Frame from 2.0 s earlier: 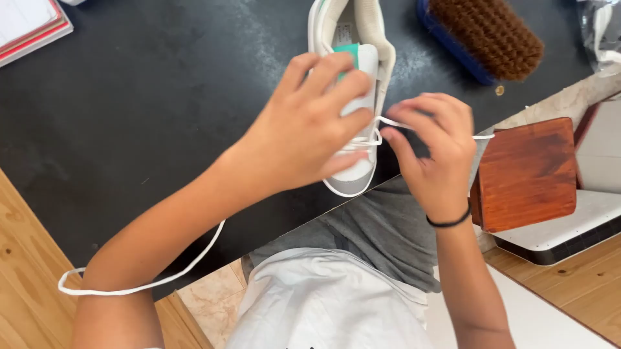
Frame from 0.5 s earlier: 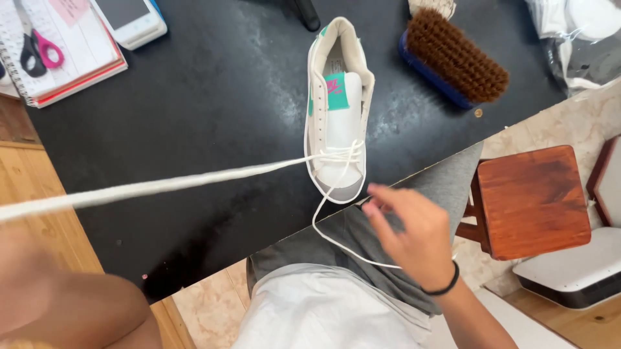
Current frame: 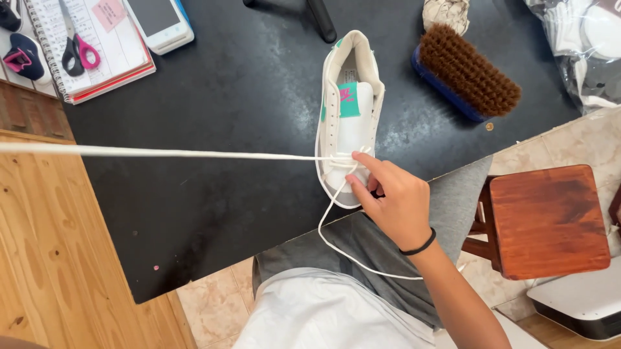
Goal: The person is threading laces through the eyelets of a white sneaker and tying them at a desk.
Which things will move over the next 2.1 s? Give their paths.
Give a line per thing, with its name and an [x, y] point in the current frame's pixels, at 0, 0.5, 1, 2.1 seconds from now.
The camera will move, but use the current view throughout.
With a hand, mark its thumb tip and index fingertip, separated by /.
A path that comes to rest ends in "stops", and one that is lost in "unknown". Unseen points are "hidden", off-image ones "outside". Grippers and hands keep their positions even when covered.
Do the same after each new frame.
right hand: [351, 176]/[355, 158] [350, 171]/[351, 162] [355, 152]/[355, 147] [333, 146]/[333, 146]

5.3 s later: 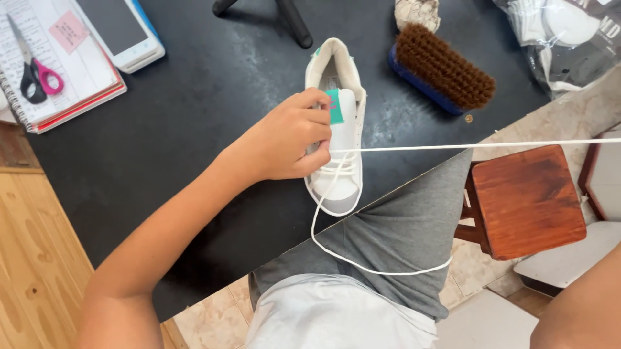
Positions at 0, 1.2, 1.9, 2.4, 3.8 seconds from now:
white shoelace: [342, 158] [355, 157] stops
left hand: [330, 144]/[315, 150] [348, 148]/[332, 157] [350, 150]/[341, 152] [349, 155]/[354, 145] [351, 156]/[359, 143]
right hand: outside [369, 149]/[366, 145] [372, 149]/[368, 152] [366, 151]/[365, 151] [363, 154]/[363, 150]

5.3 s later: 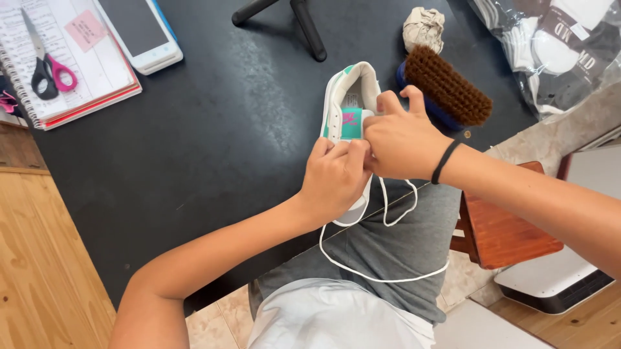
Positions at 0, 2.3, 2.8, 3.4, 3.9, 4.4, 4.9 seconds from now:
white sneaker: [350, 138] [343, 128] [343, 128] [352, 127] stops
white shoelace: [382, 184] [397, 165] [366, 157] [347, 152] stops
left hand: [370, 154]/[364, 153] [207, 280]/[240, 302] unknown
right hand: [373, 158]/[386, 153] [451, 159]/[507, 138] [563, 162]/[603, 172] [368, 135]/[367, 122] [349, 134]/[352, 128] [344, 135]/[345, 127] [344, 134]/[344, 129]

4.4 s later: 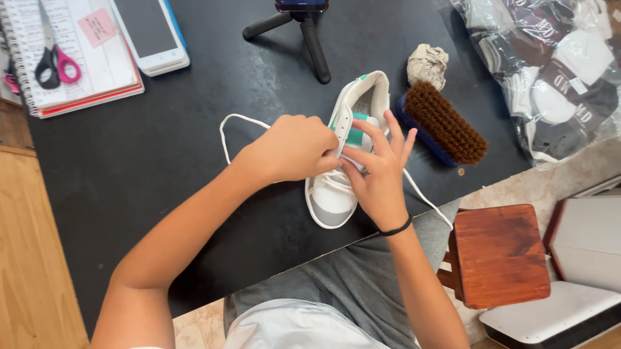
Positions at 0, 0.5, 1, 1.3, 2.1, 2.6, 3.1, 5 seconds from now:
left hand: [330, 151]/[309, 158] [330, 150]/[309, 160] [338, 152]/[319, 158] [328, 150]/[311, 162] [326, 156]/[318, 163] [328, 165]/[357, 111] [333, 161]/[334, 147] [329, 154]/[328, 144]
right hand: [335, 160]/[336, 152] [334, 159]/[336, 154] [333, 158]/[336, 155] [333, 158]/[334, 154] [332, 159]/[335, 155] [335, 156]/[337, 161] [337, 156]/[343, 156] [430, 112]/[427, 127]

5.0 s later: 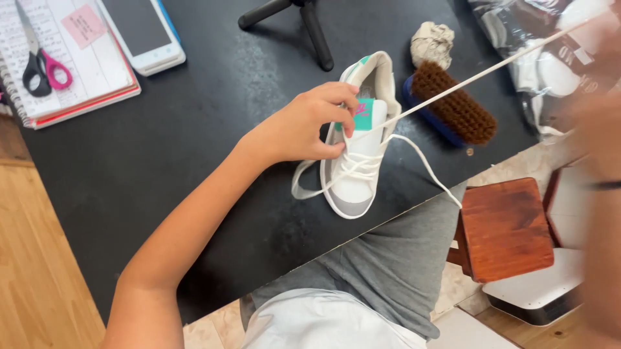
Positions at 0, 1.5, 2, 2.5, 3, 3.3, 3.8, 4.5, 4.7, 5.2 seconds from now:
white sneaker: [361, 136] [356, 148] [360, 140] [383, 147] [383, 147] [371, 146] [344, 140] [346, 137] stops
white shoelace: [359, 163] [390, 123] [367, 157] [374, 157] [414, 170] [388, 153] [351, 152] [363, 151] stops
left hand: [344, 145]/[343, 135] [363, 109]/[354, 117] [363, 136]/[355, 133] outside/[337, 104] outside [397, 171]/[397, 142] [339, 160]/[328, 157] [346, 143]/[332, 154] [348, 151]/[347, 151] [351, 148]/[348, 150]
right hand: [453, 96]/[450, 112] outside [422, 164]/[417, 151] [301, 259]/[292, 238] [438, 239]/[420, 220] outside outside [531, 158]/[513, 128] [412, 150]/[406, 140] [370, 150]/[382, 154]

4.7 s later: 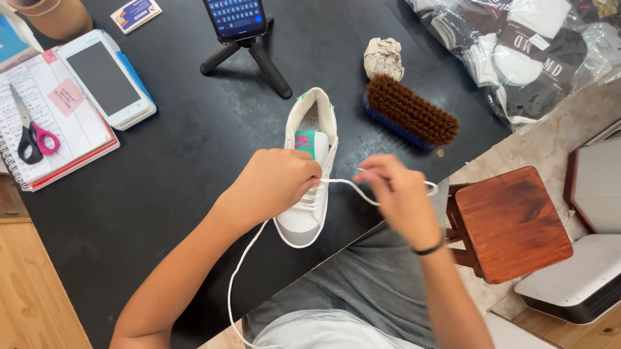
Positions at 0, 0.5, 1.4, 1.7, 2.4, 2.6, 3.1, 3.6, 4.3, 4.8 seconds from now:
white shoelace: [327, 180] [323, 182] [319, 198] [323, 195] [340, 188] [342, 188] [346, 182] [351, 184] [329, 180] [327, 185]
left hand: [311, 181]/[312, 181] [312, 178]/[312, 179] [315, 184]/[328, 180] [311, 183]/[325, 175] [314, 186]/[326, 179] [319, 185]/[330, 179] [326, 185]/[331, 177] [326, 187]/[311, 175] [333, 183]/[316, 173] [341, 170]/[330, 170]
right hand: [372, 171]/[363, 163] [332, 177]/[342, 179] [339, 175]/[333, 190] [330, 176]/[332, 194] [334, 186]/[339, 182] [337, 180]/[350, 170] [335, 160]/[326, 151] [335, 177]/[342, 174] outside/[348, 21] unknown

